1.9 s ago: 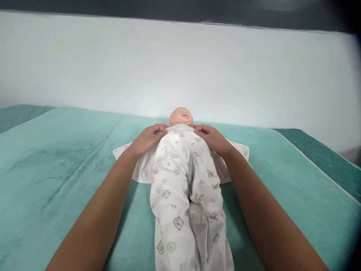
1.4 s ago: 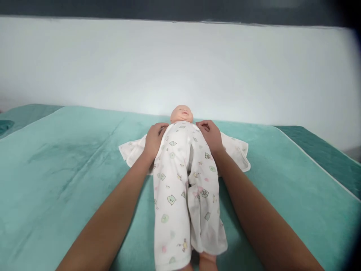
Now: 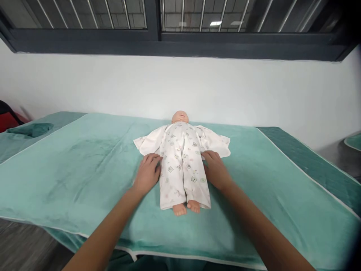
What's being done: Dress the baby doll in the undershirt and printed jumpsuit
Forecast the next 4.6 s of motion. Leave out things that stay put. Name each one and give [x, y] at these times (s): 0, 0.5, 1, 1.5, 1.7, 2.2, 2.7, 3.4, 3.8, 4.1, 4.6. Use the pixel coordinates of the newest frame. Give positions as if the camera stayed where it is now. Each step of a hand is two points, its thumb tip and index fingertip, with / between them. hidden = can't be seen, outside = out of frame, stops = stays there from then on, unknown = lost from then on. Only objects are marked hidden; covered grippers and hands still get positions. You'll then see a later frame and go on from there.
white printed baby shirt: [181, 127] [181, 127] [181, 128] [181, 128] [181, 129] [181, 139] [177, 144] [178, 146] [177, 147] [180, 151] [184, 154]
white printed baby pants: [183, 162] [179, 181] stops
left hand: [160, 165]/[164, 160] [164, 159]/[169, 154] [160, 159]/[164, 154] [158, 157]/[160, 157] [156, 155]/[156, 156] [148, 154]/[146, 152] [149, 153]/[145, 152] [172, 161]/[173, 158] [161, 138]/[164, 131] [176, 127]/[180, 121] [178, 121]/[179, 122]
right hand: [203, 164]/[199, 159] [197, 161]/[195, 161] [199, 165]/[196, 164] [221, 154]/[227, 151] [218, 148]/[219, 146] [199, 154]/[196, 152] [179, 130]/[180, 125] [183, 131]/[182, 126] [185, 129]/[182, 127] [184, 127]/[184, 128] [180, 124]/[185, 130]

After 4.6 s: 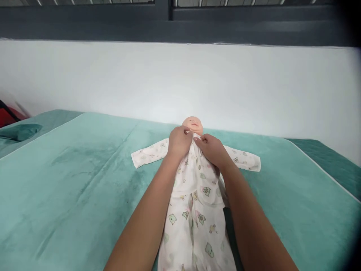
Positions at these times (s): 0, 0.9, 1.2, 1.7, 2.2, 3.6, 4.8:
left hand: [192, 133]/[192, 133] [195, 132]/[195, 133] [197, 132]/[196, 132] [197, 128]/[194, 128] [194, 134]/[192, 128] [193, 134]/[193, 127] [194, 131]/[194, 129]
right hand: [195, 138]/[201, 146] [202, 132]/[199, 134] [201, 133]/[198, 134] [198, 138]/[192, 135] [202, 135]/[201, 134] [197, 138]/[193, 129] [201, 135]/[196, 132]

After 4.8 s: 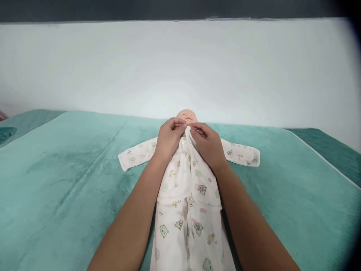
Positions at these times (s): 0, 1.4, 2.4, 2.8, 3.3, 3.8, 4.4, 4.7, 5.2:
white printed baby shirt: [189, 168] [191, 168] [191, 170] [191, 170] [191, 172] [192, 174] stops
left hand: [187, 126]/[187, 123] [194, 136]/[193, 138] [195, 139]/[191, 137] [191, 143]/[191, 135] [189, 159]/[190, 163] [200, 158]/[197, 166] [198, 160]/[195, 159] [198, 161]/[194, 159] [197, 160]/[194, 156]
right hand: [195, 130]/[189, 126] [198, 138]/[197, 141] [192, 146]/[191, 140] [195, 143]/[191, 138] [190, 163]/[205, 167] [202, 166]/[204, 167] [198, 162]/[201, 166] [197, 163]/[200, 164] [198, 163]/[198, 162]

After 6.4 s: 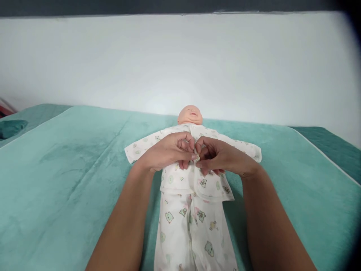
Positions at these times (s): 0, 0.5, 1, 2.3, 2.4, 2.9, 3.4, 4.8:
white printed baby shirt: [193, 168] [193, 167] [193, 168] [194, 161] [194, 160] [192, 166] [194, 165] [191, 157]
left hand: [199, 157]/[192, 152] [197, 160]/[190, 153] [197, 159]/[191, 154] [187, 131]/[185, 133] [183, 136]/[183, 137] [164, 198]/[164, 201] [152, 185]/[155, 192] [126, 147]/[127, 139]
right hand: [197, 164]/[201, 156] [198, 164]/[200, 156] [199, 163]/[198, 156] [213, 142]/[209, 142] [220, 137]/[218, 137] [213, 163]/[213, 165] [230, 204]/[221, 199] [268, 161]/[266, 153]

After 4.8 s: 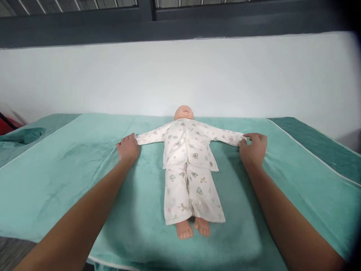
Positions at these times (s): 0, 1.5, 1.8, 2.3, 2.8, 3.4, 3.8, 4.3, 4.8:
right hand: [243, 140]/[243, 135] [187, 126]/[185, 122] [186, 125]/[183, 121] [183, 127]/[186, 119] [183, 127]/[188, 121] [185, 126]/[188, 121] [185, 124]/[184, 123] [190, 126]/[188, 123] [197, 156]/[194, 145]

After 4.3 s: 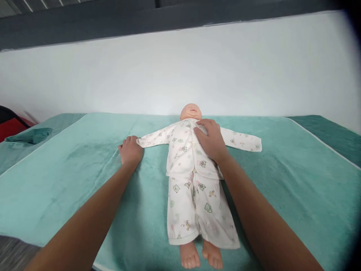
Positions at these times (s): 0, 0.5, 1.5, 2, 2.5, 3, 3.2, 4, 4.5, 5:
white printed baby pants: [196, 205] [196, 205] [194, 198] [195, 209] [197, 206] [196, 205] [196, 202] [195, 206] stops
right hand: [197, 129]/[195, 125] [206, 164]/[202, 152] [197, 244]/[190, 241] outside [190, 257]/[195, 266] [195, 268]/[192, 258] [215, 254]/[225, 234] outside [238, 196]/[235, 192] [230, 160]/[227, 164]

